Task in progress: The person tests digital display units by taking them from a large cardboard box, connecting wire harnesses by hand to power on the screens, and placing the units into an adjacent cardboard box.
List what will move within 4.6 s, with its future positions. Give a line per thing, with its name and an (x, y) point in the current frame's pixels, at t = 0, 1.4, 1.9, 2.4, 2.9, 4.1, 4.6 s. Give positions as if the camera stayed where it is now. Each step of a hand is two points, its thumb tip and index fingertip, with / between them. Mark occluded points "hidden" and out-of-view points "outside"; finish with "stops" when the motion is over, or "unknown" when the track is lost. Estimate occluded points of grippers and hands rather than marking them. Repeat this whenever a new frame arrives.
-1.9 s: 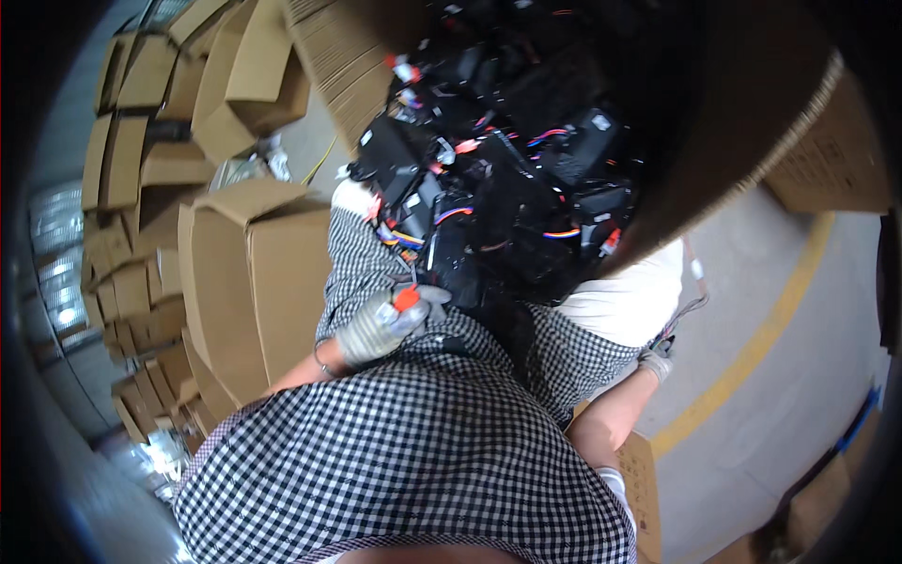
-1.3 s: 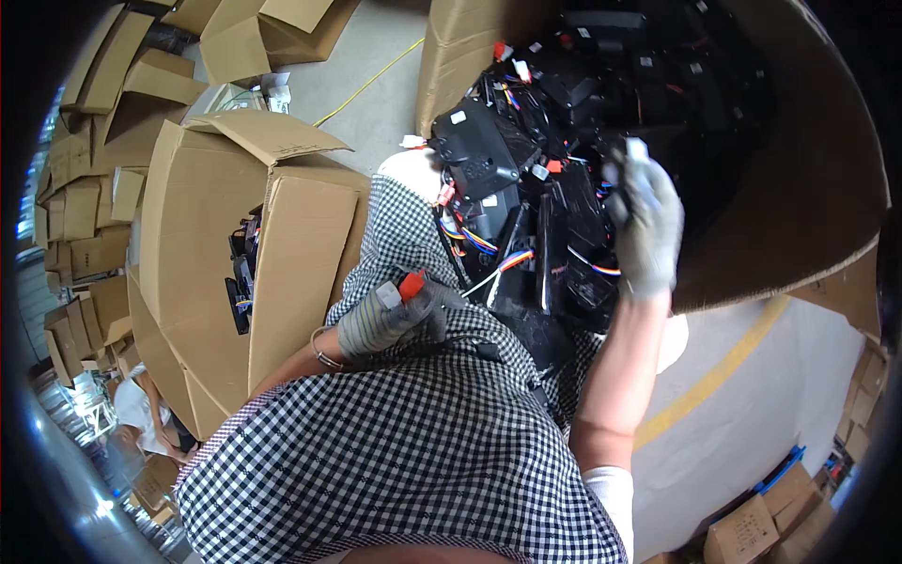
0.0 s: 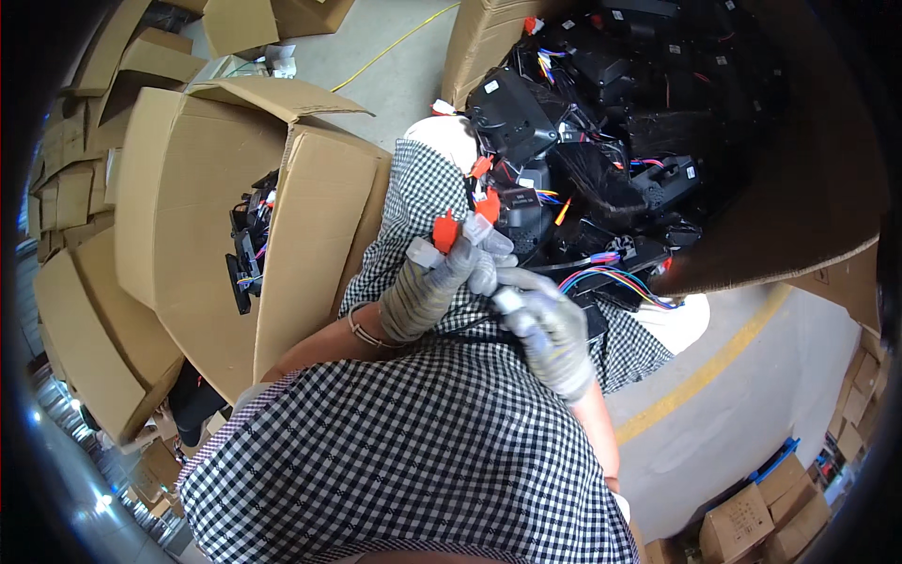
multicolored test wire harness with white plug: (599, 278) (611, 299) (642, 259) (653, 265) (588, 258) (632, 269) (600, 288)
bunch of black display units with red and white plugs: (486, 261) (513, 265) (490, 224) (380, 184) (375, 187) (430, 232) (433, 246)
black display unit with wires: hidden hidden hidden hidden (518, 116) (561, 184) (551, 195)
left hand: (472, 252)/(488, 246) (474, 325)/(485, 304) (220, 315)/(235, 339) (218, 265)/(258, 281) (401, 263)/(437, 282) (467, 242)/(474, 224) (438, 294)/(439, 286)
right hand: (521, 310)/(507, 301) (520, 317)/(506, 335) (660, 159)/(646, 167) (561, 174)/(567, 182) (600, 278)/(613, 286) (514, 253)/(513, 256) (469, 298)/(469, 300)

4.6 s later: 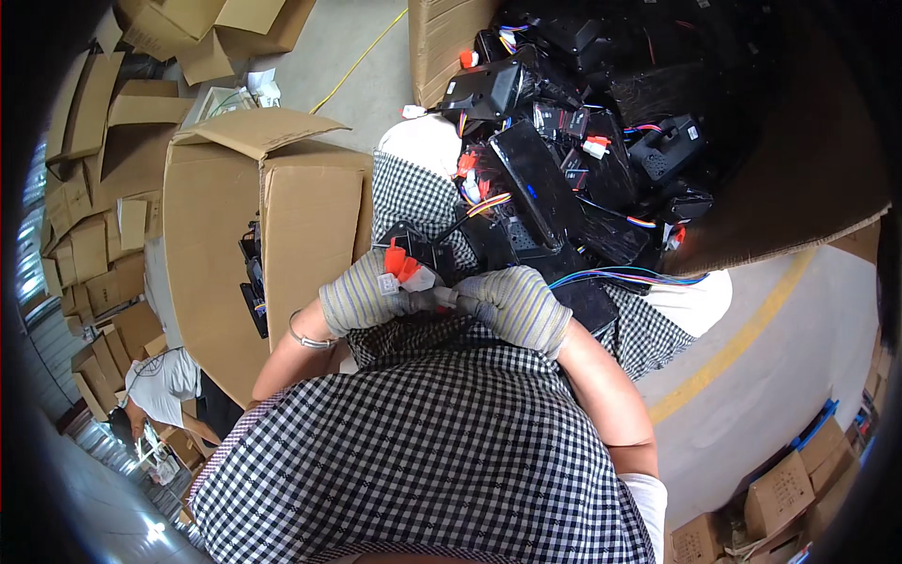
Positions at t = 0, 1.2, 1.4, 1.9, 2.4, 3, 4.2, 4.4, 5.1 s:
multicolored test wire harness with white plug: (599, 276) (672, 254) (592, 183) (496, 315) (628, 285) (631, 296) (648, 302) (641, 297) (623, 295)
bunch of black display units with red and white plugs: (420, 254) (394, 263) (395, 262) (432, 252) (414, 253) (414, 259) (403, 269) (394, 271) (397, 260)
black display unit with wires: (536, 183) (519, 191) (496, 179) (492, 171) (489, 164) (493, 166) hidden hidden (472, 165)
black display unit with wires: hidden hidden hidden hidden (595, 228) (598, 230) (532, 172) (540, 178) (556, 193)
left hand: (430, 301)/(432, 292) (374, 281)/(374, 262) (326, 320)/(339, 280) (437, 300)/(453, 268) (472, 271)/(492, 256) (483, 279)/(501, 260) (509, 370)/(516, 338) (508, 364)/(520, 336) (444, 282)/(450, 280)
right hand: (460, 303)/(464, 303) (563, 164)/(570, 170) (601, 188)/(595, 204) (544, 338)/(533, 321) (597, 306)/(575, 315) (550, 289)/(525, 314) (553, 213)/(551, 205) (551, 221)/(539, 212) (530, 314)/(528, 305)

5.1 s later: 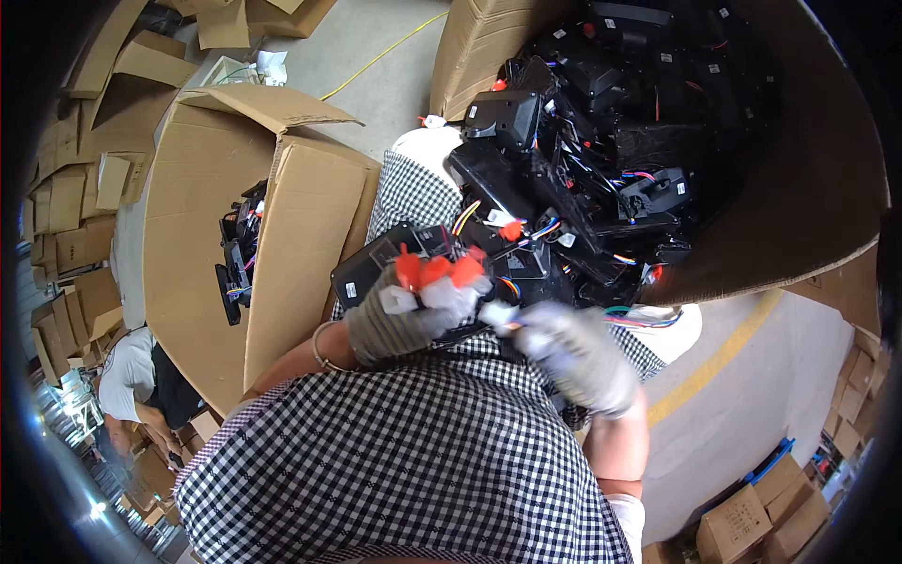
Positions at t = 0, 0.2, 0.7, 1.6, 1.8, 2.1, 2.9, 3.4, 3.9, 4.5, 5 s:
multicolored test wire harness with white plug: (620, 314) (607, 147) (615, 241) (555, 273) (640, 315) (578, 313) (597, 282) (598, 306) (587, 291) (589, 279) (600, 283)
bunch of black display units with red and white plugs: (402, 261) (409, 260) (398, 255) (439, 236) (446, 247) (448, 252) (441, 262) (455, 265) (286, 222) (230, 259) (241, 241)
black display unit with wires: hidden hidden hidden (651, 252) (651, 259) (634, 264) (598, 213) (616, 218) hidden hidden hidden
left hand: (445, 288)/(452, 287) (418, 285)/(421, 283) (490, 251)/(510, 251) (506, 271)/(524, 248) (475, 238)/(524, 248) (459, 246)/(521, 259) (433, 283)/(474, 314) (440, 296)/(460, 269) (57, 280)/(56, 260) (170, 246)/(169, 242) (266, 227)/(253, 199)
right hand: (534, 325)/(530, 317) (614, 170)/(606, 170) (620, 257)/(610, 264) (567, 286)/(559, 295) (544, 309)/(533, 325) (632, 300)/(659, 291) (496, 320)/(510, 281) (488, 358)/(488, 341) (615, 290)/(598, 284) (489, 282)/(488, 274) (519, 259)/(514, 252)

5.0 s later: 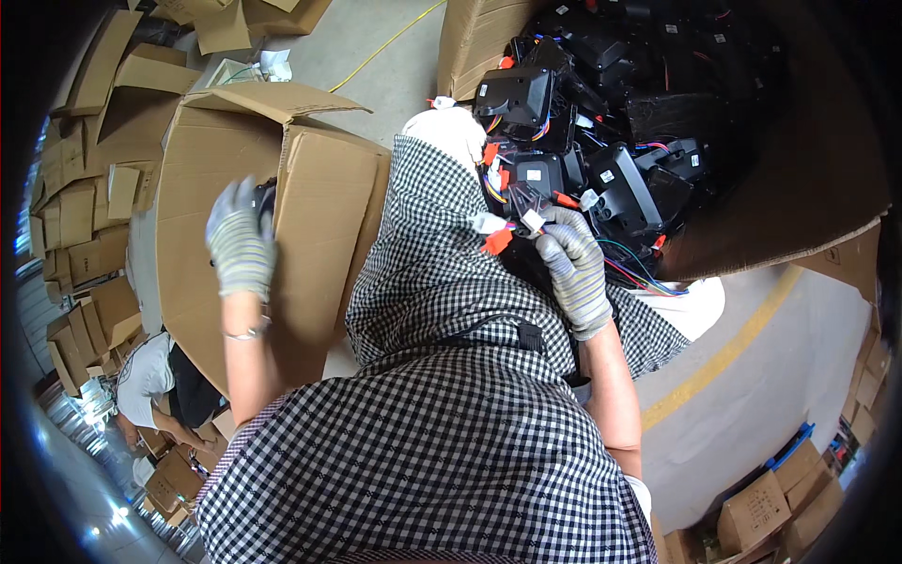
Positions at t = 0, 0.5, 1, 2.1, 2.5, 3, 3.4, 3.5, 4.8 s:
multicolored test wire harness with white plug: (627, 264) (650, 280) (623, 285) (628, 271) (606, 267) (608, 266) (614, 267) (664, 283) (622, 263)
black display unit with wires: (624, 190) (625, 190) (621, 191) (541, 156) (550, 153) (573, 160) (575, 160) (554, 170) hidden
left hand: (272, 222)/(256, 194) (545, 223)/(556, 202) (535, 318)/(555, 287) (493, 329)/(501, 299) (484, 317)/(487, 290) (473, 306)/(476, 279) (470, 301)/(473, 280) (434, 297)/(440, 283) (537, 193)/(546, 183)
right hand: (540, 241)/(534, 233) (592, 262)/(577, 257) (553, 312)/(541, 327) (530, 246)/(532, 200) (507, 304)/(503, 279) (499, 305)/(501, 293) (499, 297)/(499, 294) (567, 238)/(571, 238) (652, 260)/(622, 252)

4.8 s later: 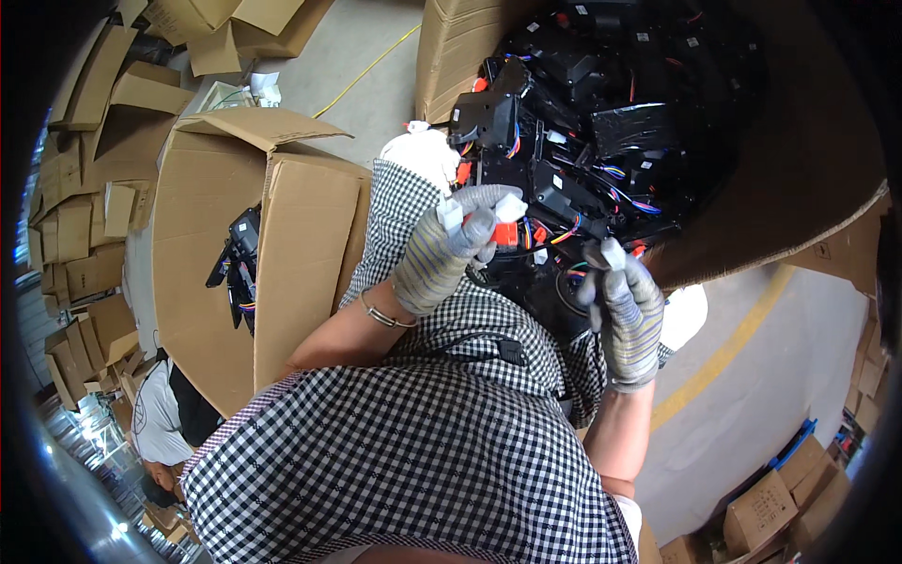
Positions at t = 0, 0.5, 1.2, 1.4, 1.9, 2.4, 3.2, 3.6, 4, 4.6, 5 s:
multicolored test wire harness with white plug: (585, 272) (603, 279) (561, 308) (551, 317) (580, 300) (662, 284) hidden hidden (679, 198) (545, 259) (578, 237)
black display unit with wires: hidden (508, 182) (507, 181) (503, 181) (520, 207) (524, 200) (514, 196) (506, 194) (497, 192) (510, 195) (512, 195)
black display unit with wires: (567, 195) (572, 198) (627, 207) (613, 208) (500, 169) (505, 167) (502, 165) (499, 162) (495, 159) (502, 159) (504, 158)
black display unit with wires: (634, 128) (634, 128) (634, 128) (634, 128) (634, 128) (634, 128) (634, 128) (635, 71) (629, 10) (600, 74) (578, 120)
left hand: (497, 210)/(511, 200) (496, 291)/(505, 290) (496, 347)/(518, 323) (490, 360)/(512, 335) (444, 305)/(454, 270) (421, 271)/(445, 262) (475, 272)/(501, 248) (458, 204)/(467, 171) (445, 237)/(484, 217) (493, 259)/(518, 235) (501, 252)/(515, 234)
right hand: (613, 268)/(586, 262) (529, 313)/(529, 308) (619, 241)/(628, 211) (602, 249)/(611, 219) (494, 320)/(482, 277) (595, 189)/(602, 190) (665, 219)/(671, 196) (596, 201)/(589, 168) (744, 81)/(736, 72) (573, 264)/(561, 253) (644, 187)/(635, 181)

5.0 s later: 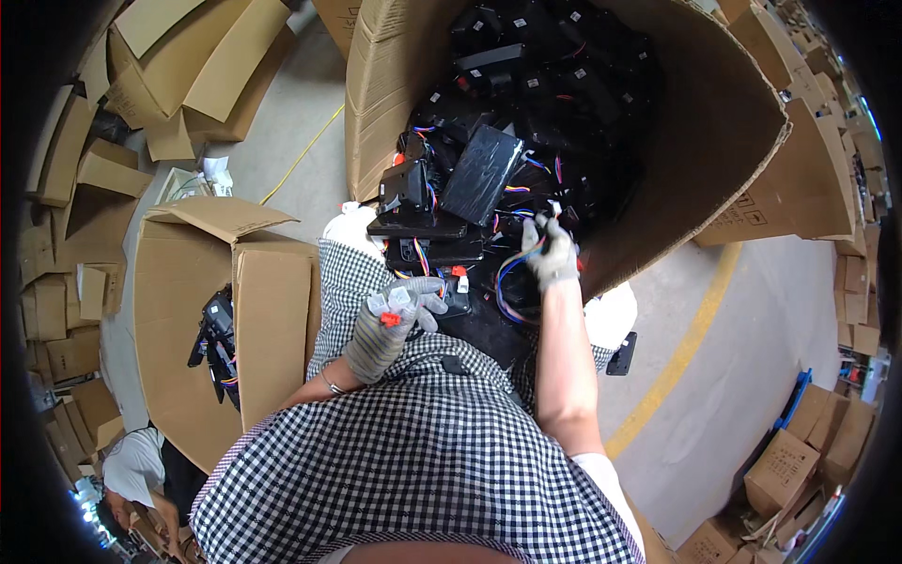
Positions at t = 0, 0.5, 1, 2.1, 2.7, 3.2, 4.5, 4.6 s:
multicolored test wire harness with white plug: (510, 275) (525, 262) (558, 197) (511, 314) (522, 344) (519, 343) (491, 319) (492, 313)
left hand: (426, 301)/(440, 284) (449, 307)/(460, 283) (412, 307)/(424, 288) (488, 280)/(494, 255) (477, 300)/(496, 283) (478, 310)/(497, 294) (493, 313)/(503, 273) (496, 311)/(493, 290)
right hand: (561, 218)/(553, 214) (576, 195)/(565, 193) (550, 205)/(542, 198) (527, 283)/(511, 290) (522, 313)/(521, 318) (521, 315)/(515, 324) (510, 316)/(496, 333) (508, 317)/(503, 334)

